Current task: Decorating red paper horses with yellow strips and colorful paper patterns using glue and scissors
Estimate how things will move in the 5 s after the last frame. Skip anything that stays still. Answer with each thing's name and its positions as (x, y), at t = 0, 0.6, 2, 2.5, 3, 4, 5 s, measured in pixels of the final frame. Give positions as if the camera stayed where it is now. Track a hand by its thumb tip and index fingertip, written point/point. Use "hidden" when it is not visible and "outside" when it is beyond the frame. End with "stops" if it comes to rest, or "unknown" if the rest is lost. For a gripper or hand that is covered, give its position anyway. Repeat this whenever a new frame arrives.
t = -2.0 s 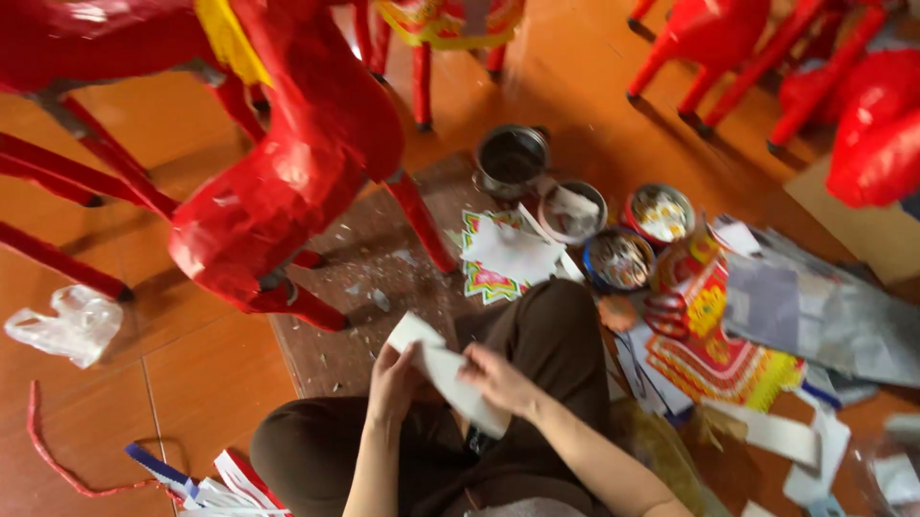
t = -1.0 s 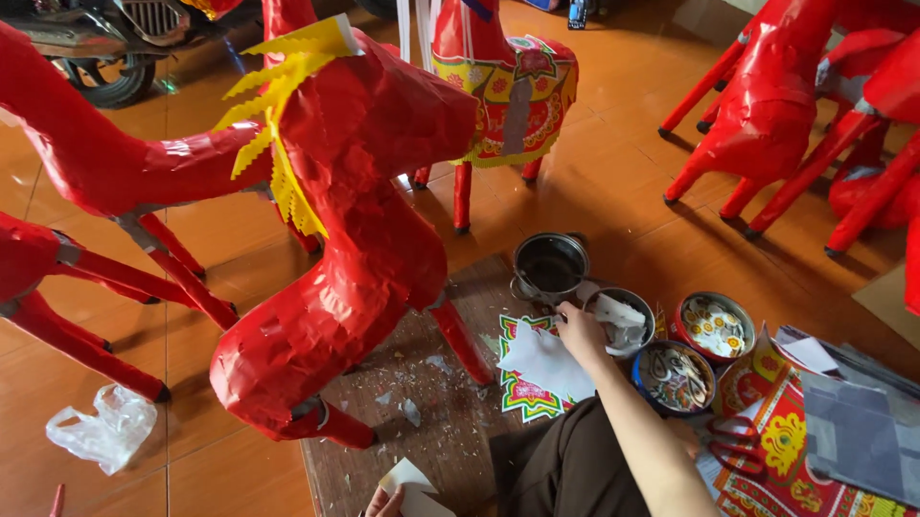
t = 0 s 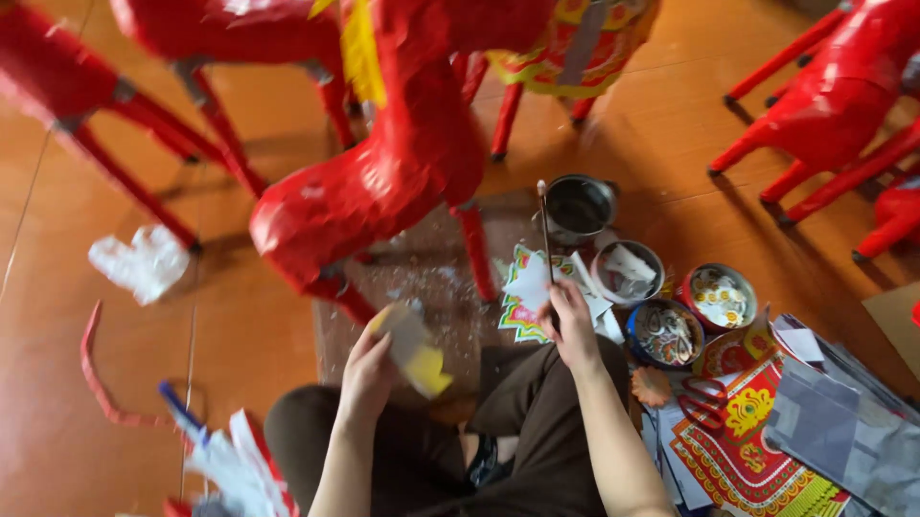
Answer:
yellow notched paper strip: (413, 349) (417, 387) (379, 347) (395, 340) (421, 346) (323, 348) (300, 310)
thin glue brush stick: (548, 247) (425, 398) (428, 398) (457, 375) (592, 224) (575, 228) (575, 228)
left hand: (389, 335)/(392, 312) (397, 364)/(403, 334) (367, 343)/(371, 341) (384, 337)/(390, 337) (414, 350)/(418, 338) (303, 343)/(298, 323) (279, 266)/(249, 240)
right hand: (553, 288)/(548, 297) (491, 424)/(476, 402) (492, 424)/(477, 419) (512, 405)/(501, 395) (590, 252)/(586, 237) (314, 295)/(321, 291) (293, 267)/(276, 232)

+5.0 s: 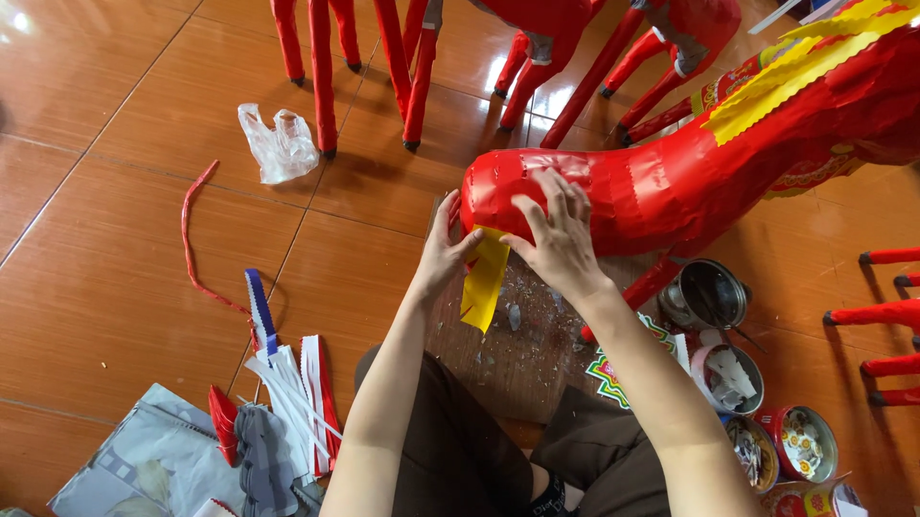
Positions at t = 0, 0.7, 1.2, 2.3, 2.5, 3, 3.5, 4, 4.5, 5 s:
left hand: (486, 229)/(456, 188) (490, 224)/(464, 186) (464, 286)/(449, 259) (497, 300)/(484, 270) (491, 296)/(480, 273) (491, 302)/(483, 275) (491, 297)/(480, 278) (484, 305)/(479, 273) (462, 328)/(454, 294) (478, 363)/(474, 351)
right hand: (501, 237)/(517, 200) (507, 236)/(522, 181) (496, 302)/(504, 292) (488, 282)/(508, 275) (488, 280)/(512, 261) (511, 261)/(519, 242) (501, 232)/(512, 179) (525, 214)/(542, 179) (621, 420)/(624, 418) (743, 515)/(748, 513)

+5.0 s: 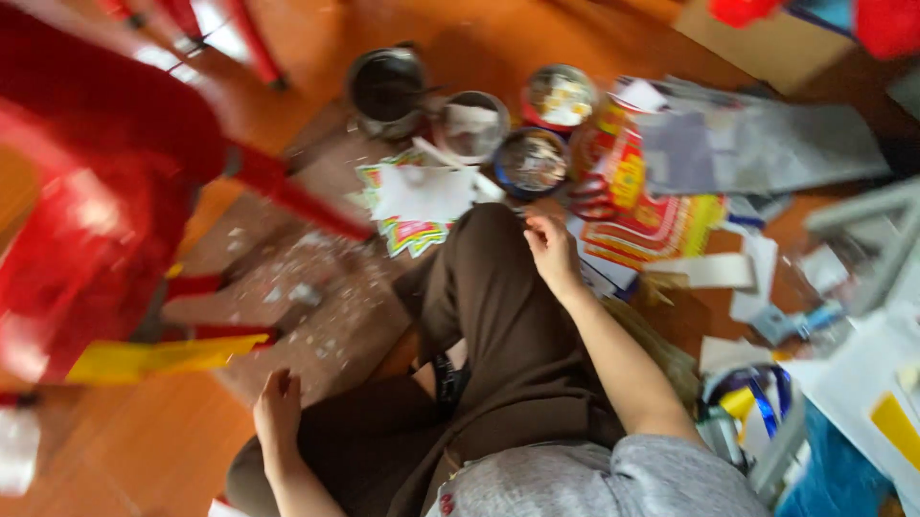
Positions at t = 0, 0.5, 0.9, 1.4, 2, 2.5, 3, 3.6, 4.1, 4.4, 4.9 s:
thin glue brush stick: (424, 92) (424, 92) (424, 92) (424, 92) (424, 92) (424, 92) (393, 109) (393, 152) (346, 303) (379, 310) (351, 279)
red and yellow fringed paper saddle: hidden hidden hidden (637, 124) (470, 223) (361, 312) (367, 323) (359, 317) (367, 315) stops
left hand: (296, 378)/(289, 369) (326, 376)/(318, 368) (326, 376)/(319, 371) (325, 376)/(317, 372) (325, 354)/(336, 336) (294, 344)/(296, 336) (312, 351)/(292, 343) (293, 360)/(256, 345) (340, 359)/(310, 334) (331, 358)/(307, 336) (329, 362)/(306, 337)
right hand: (527, 232)/(528, 227) (586, 176)/(583, 183) (576, 127)/(582, 135) (631, 131)/(632, 134) (389, 283)/(395, 284) (354, 222)/(354, 228) (397, 129)/(390, 110) (380, 157)/(370, 166) (363, 293)/(355, 292) (380, 286)/(376, 291) (365, 266)/(361, 271)

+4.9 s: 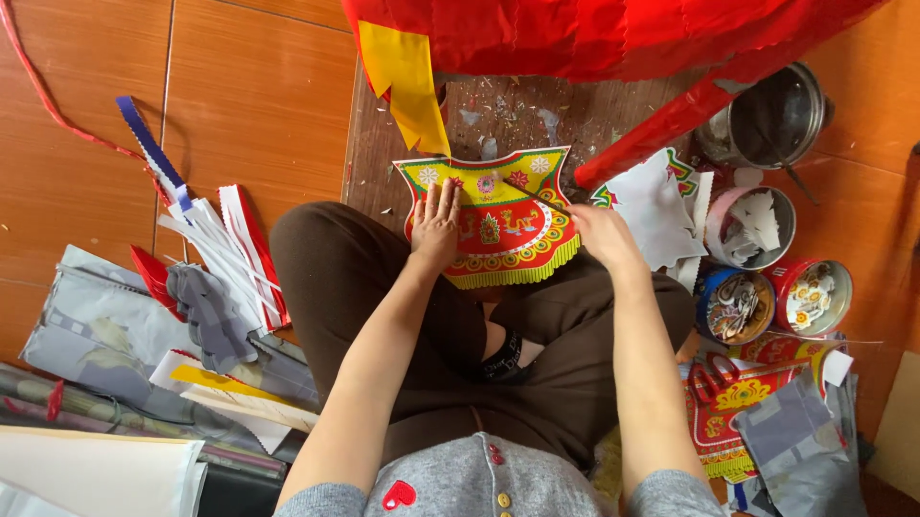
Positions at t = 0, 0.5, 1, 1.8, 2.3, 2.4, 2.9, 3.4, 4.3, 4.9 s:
thin glue brush stick: (538, 197) (547, 248) (550, 232) (768, 176) (792, 173) stops
stack of gray scalloped paper cutouts: (211, 317) (211, 317) (211, 317) (211, 317) (211, 317) (211, 317) (211, 317) (211, 317) (376, 320) (259, 325)
left hand: (446, 226)/(458, 188) (445, 227)/(458, 187) (443, 234)/(458, 189) (469, 243)/(468, 190) (397, 206)/(401, 186) (324, 226)/(318, 211) (180, 382)/(181, 379) (225, 324)/(187, 334) (358, 386)/(349, 342) (272, 351)/(264, 337)
right hand: (575, 219)/(563, 213) (573, 247)/(566, 246) (586, 247)/(577, 249) (782, 221)/(776, 220) (614, 271)/(614, 287) (594, 276)/(593, 279) (575, 268)/(574, 274) (560, 271)/(564, 278) (359, 377)/(364, 373) (401, 332)/(407, 312)

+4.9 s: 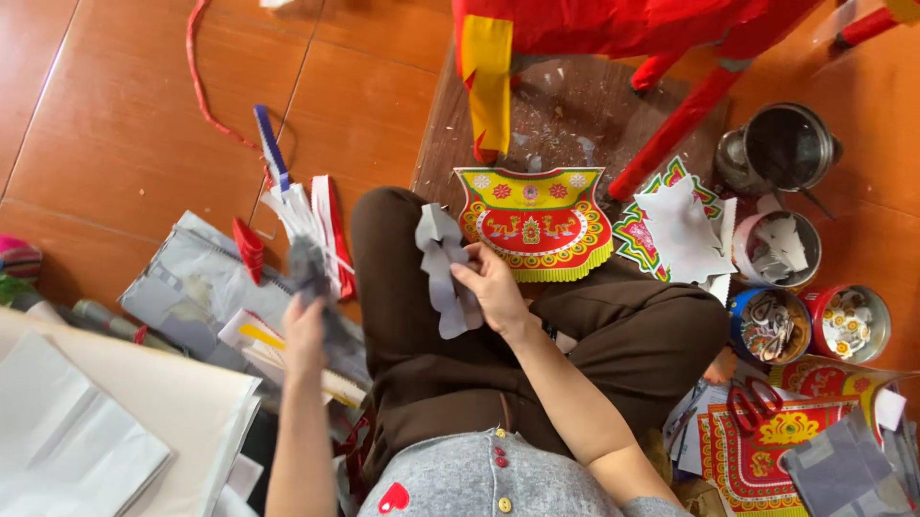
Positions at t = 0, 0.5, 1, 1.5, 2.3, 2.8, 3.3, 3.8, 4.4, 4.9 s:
thin glue brush stick: (808, 194) (808, 194) (808, 194) (808, 194) (808, 194) (802, 172) (754, 176) outside outside outside
stack of gray scalloped paper cutouts: (316, 294) (303, 321) (303, 321) (303, 321) hidden hidden hidden hidden hidden hidden
single gray scalloped paper cutout: (447, 270) (527, 228) (534, 228) stops
left hand: (330, 303)/(325, 290) (498, 221)/(507, 198) (528, 215)/(541, 193) (535, 224)/(544, 188) (536, 212)/(540, 179) (463, 186)/(462, 185) (485, 202)/(479, 199) (476, 162)/(478, 167) (471, 150)/(476, 156) (467, 147)/(466, 148)
right hand: (451, 269)/(457, 255) (532, 221)/(537, 226) (536, 214)/(536, 218) (553, 226)/(551, 216) (634, 208)/(643, 202) (785, 182)/(781, 179) (751, 187)/(756, 177) (859, 133)/(866, 116) outside (732, 110)/(723, 102)

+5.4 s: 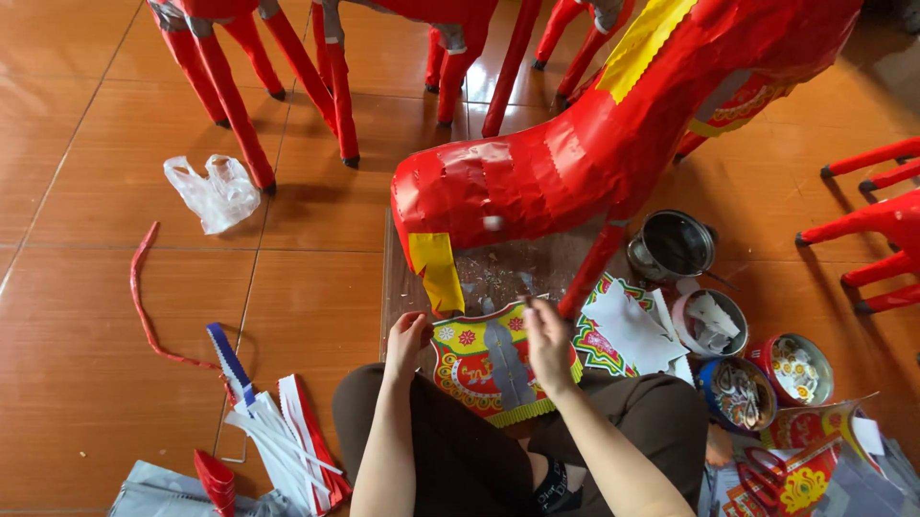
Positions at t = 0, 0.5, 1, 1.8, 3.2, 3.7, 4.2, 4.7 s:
thin glue brush stick: (513, 273) (607, 247) (645, 237) (628, 243) (747, 300) (747, 300) hidden hidden
red and yellow fringed paper saddle: (500, 366) (500, 366) (500, 366) (500, 366) (544, 413) (559, 384) (546, 314) (542, 247)
single gray scalloped paper cutout: (507, 365) (507, 365) (507, 365) (507, 365) (556, 417) (564, 383) (549, 316) (544, 250)
left hand: (425, 316)/(426, 314) (428, 315)/(427, 314) (432, 321)/(432, 321) (434, 323)/(433, 324) (523, 381)/(514, 337) (511, 383)/(515, 367) (448, 275)/(448, 272) (437, 234)/(428, 236)
right hand: (528, 316)/(522, 306) (604, 295)/(600, 286) (640, 283)/(641, 271) (624, 278)/(627, 272) (613, 429)/(612, 417) (616, 363)/(619, 353) (625, 248)/(624, 251) (637, 202)/(639, 217)

